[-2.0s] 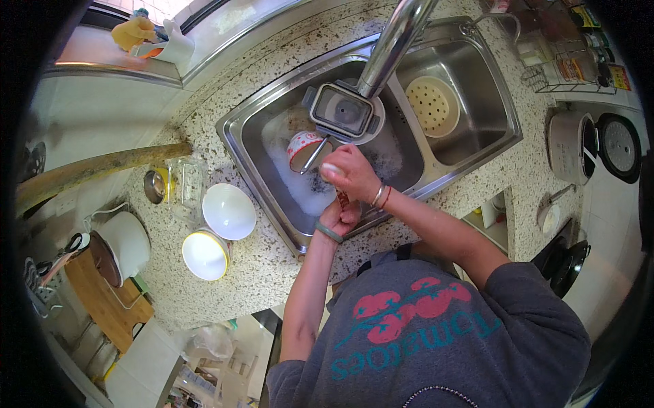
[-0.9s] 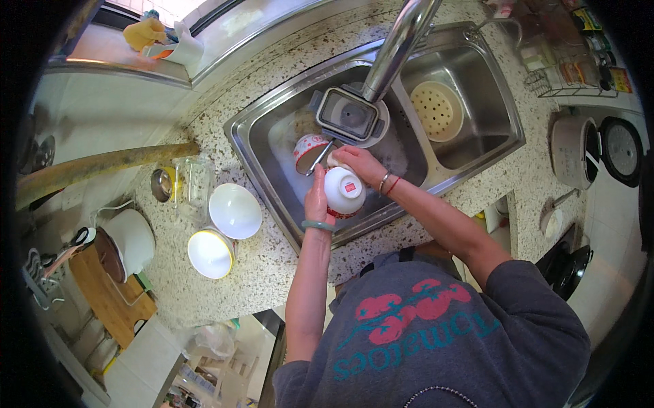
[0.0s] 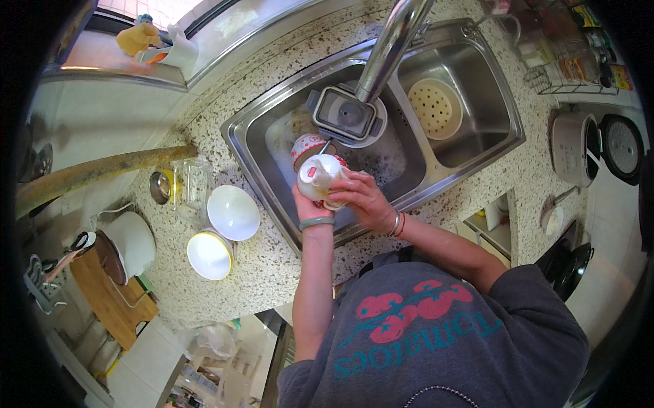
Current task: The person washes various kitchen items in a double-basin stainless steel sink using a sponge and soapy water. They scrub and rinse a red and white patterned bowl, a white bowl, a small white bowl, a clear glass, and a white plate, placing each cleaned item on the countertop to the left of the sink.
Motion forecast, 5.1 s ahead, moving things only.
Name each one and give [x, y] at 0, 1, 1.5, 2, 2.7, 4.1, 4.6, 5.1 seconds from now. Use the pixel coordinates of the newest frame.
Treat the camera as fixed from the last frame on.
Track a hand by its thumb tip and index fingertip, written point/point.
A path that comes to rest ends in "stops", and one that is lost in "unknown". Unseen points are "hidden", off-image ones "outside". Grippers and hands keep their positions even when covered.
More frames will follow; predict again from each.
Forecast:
small white bowl with red patterned band: [321, 177] [329, 175] [333, 184] [328, 193] [331, 185] [230, 212] stops
beige dishcloth: [330, 187] [360, 177] [367, 191] [351, 176] [336, 182] [360, 174] stops
left hand: [295, 176]/[312, 162] [336, 170]/[334, 175] [330, 199]/[321, 182] [320, 190]/[310, 182] [325, 187]/[322, 169] [248, 230]/[240, 219] [263, 240]/[250, 231] [303, 180]/[282, 166]
right hand: [347, 201]/[335, 194] [355, 161]/[351, 163] [347, 182]/[344, 179] [348, 175]/[350, 163] [335, 206]/[329, 200] [243, 196]/[248, 188] [250, 203]/[248, 196] [339, 184]/[337, 176]

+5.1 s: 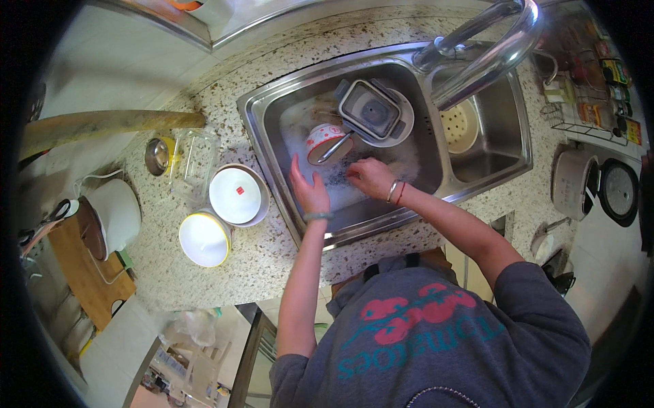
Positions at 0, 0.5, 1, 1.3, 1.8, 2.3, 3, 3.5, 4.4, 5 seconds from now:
larger red-rimmed bowl with red motifs: [328, 144] [333, 158] [361, 180] [350, 183] [356, 181] [349, 178] [342, 183] [351, 183] [337, 184] [341, 177]
beige dishcloth: [374, 173] [375, 174] [364, 166] [346, 168] [352, 181] [343, 189] [357, 175] [337, 170] [363, 158] [362, 181]
left hand: [313, 172]/[294, 154] [325, 167]/[308, 150] [350, 163]/[341, 159] [332, 167]/[334, 167] [341, 174]/[335, 165] [336, 171]/[330, 161] [327, 172]/[321, 169] [331, 174]/[327, 168] [326, 198]/[314, 179] [337, 183]/[349, 177]
right hand: [350, 181]/[349, 173] [375, 177]/[370, 161] [368, 170]/[365, 153] [338, 172]/[345, 161] [354, 190]/[353, 184] [333, 198]/[328, 189] [355, 170]/[356, 165] [333, 187]/[327, 182] [369, 163]/[367, 158] [357, 209]/[355, 200]

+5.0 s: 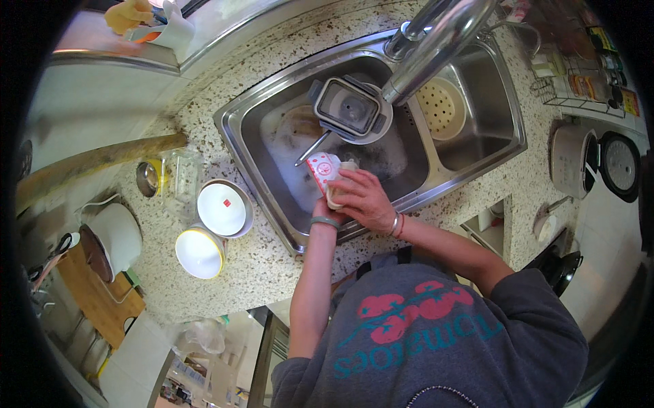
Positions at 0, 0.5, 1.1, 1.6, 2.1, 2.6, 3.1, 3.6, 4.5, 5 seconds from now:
larger red-rimmed bowl with red motifs: [329, 176] [329, 173] [336, 182] [348, 183] [340, 187] [347, 167] [323, 162] [321, 168] [304, 166] [324, 168]
beige dishcloth: [342, 182] [326, 189] [351, 173] [378, 178] [360, 157] [378, 185] [369, 187] [331, 167] [352, 168] [365, 188]
left hand: [326, 183]/[338, 175] [328, 183]/[346, 170] [330, 189]/[346, 186] [334, 190]/[356, 189] [330, 203]/[351, 206] [345, 175]/[348, 172] [302, 162]/[292, 158] [301, 165]/[297, 153] [299, 179]/[287, 162] [308, 169]/[302, 162]
right hand: [344, 209]/[340, 200] [321, 207]/[316, 197] [311, 145]/[307, 151] [337, 138]/[322, 154] [333, 131]/[326, 146] [353, 145]/[332, 142] [369, 160]/[352, 162] [324, 155]/[327, 144] [357, 171]/[354, 164] [352, 165]/[344, 160]

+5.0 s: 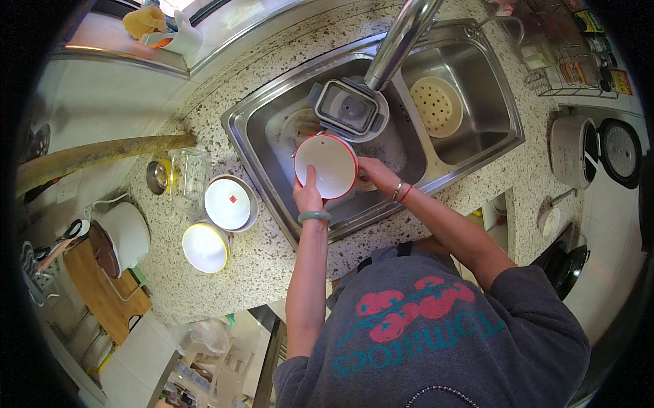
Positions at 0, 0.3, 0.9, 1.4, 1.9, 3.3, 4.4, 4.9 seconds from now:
larger red-rimmed bowl with red motifs: [326, 166] [332, 172] [331, 173] [335, 176] [337, 175] [343, 174] [370, 168] [345, 166]
beige dishcloth: [365, 184] hidden hidden hidden hidden hidden [346, 167] [338, 163]
left hand: [310, 167]/[305, 161] [316, 168]/[309, 165] [317, 160]/[307, 160] [316, 163]/[310, 161] [320, 164]/[313, 163] [328, 167]/[321, 161] [351, 178]/[350, 179] [344, 168]/[333, 161]
right hand: [352, 162]/[345, 158] [352, 171]/[345, 140] [355, 164]/[340, 143] [356, 166]/[342, 147] [358, 162]/[343, 143] [359, 162]/[348, 146] [386, 168]/[385, 145] [367, 172]/[366, 144]

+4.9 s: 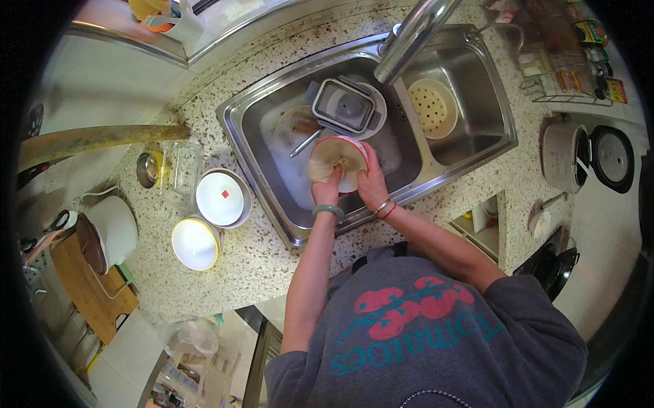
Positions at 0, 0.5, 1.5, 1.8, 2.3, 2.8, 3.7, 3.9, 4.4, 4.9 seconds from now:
larger red-rimmed bowl with red motifs: [340, 163] [347, 167] [347, 157] [349, 169] [344, 160] [348, 162] [242, 195] [210, 208] [213, 204] [213, 200]
left hand: [339, 165]/[327, 158] [337, 165]/[325, 156] [349, 165]/[344, 158] [343, 168]/[332, 158] [351, 167]/[345, 160] [341, 160]/[340, 159] [278, 182]/[289, 163] [273, 183]/[283, 161] [278, 173]/[287, 156] [329, 125]/[314, 109]
right hand: [362, 171]/[362, 142] [365, 164]/[358, 138] [365, 165]/[371, 135] [367, 170]/[363, 140] [362, 168]/[365, 137] [367, 164]/[359, 137] [268, 172]/[272, 170] [236, 185]/[237, 168] [229, 191]/[235, 165] [345, 123]/[343, 136]

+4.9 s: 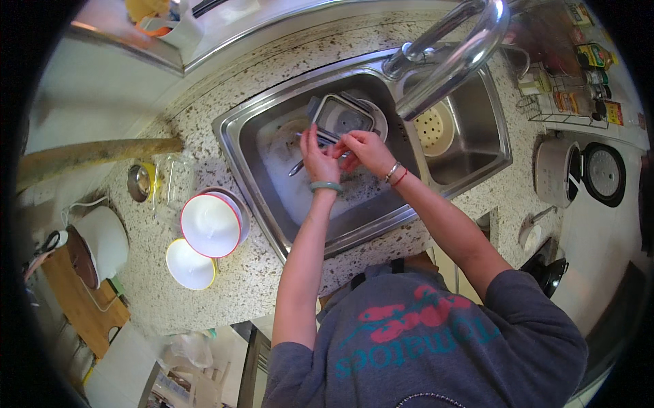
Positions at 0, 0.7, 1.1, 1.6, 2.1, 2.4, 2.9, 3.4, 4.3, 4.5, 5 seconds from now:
beige dishcloth: hidden hidden [356, 179] [338, 180] [319, 194] [340, 175] [342, 186] [354, 171] [326, 202] [321, 206] [317, 205]
clear rectangular lid with gray clips: [341, 119] [323, 157] [321, 192] [328, 195] [316, 199] [327, 192] [318, 189] [323, 197] [335, 184] [332, 188] [331, 194]
left hand: [326, 142]/[311, 125] [327, 179]/[318, 176] [316, 206]/[311, 202] [322, 198]/[317, 197] [301, 190]/[314, 185] [309, 189]/[318, 189] [308, 187]/[309, 187] [310, 213]/[295, 196] [312, 190]/[326, 189] [311, 200]/[318, 199] [309, 204]/[312, 200]
right hand: [344, 141]/[341, 155] [353, 177]/[357, 173] [349, 172]/[353, 168] [341, 183]/[341, 173] [317, 201]/[317, 195] [340, 182]/[338, 180] [349, 193]/[348, 189] [353, 172]/[353, 167] [321, 203]/[323, 196] stops

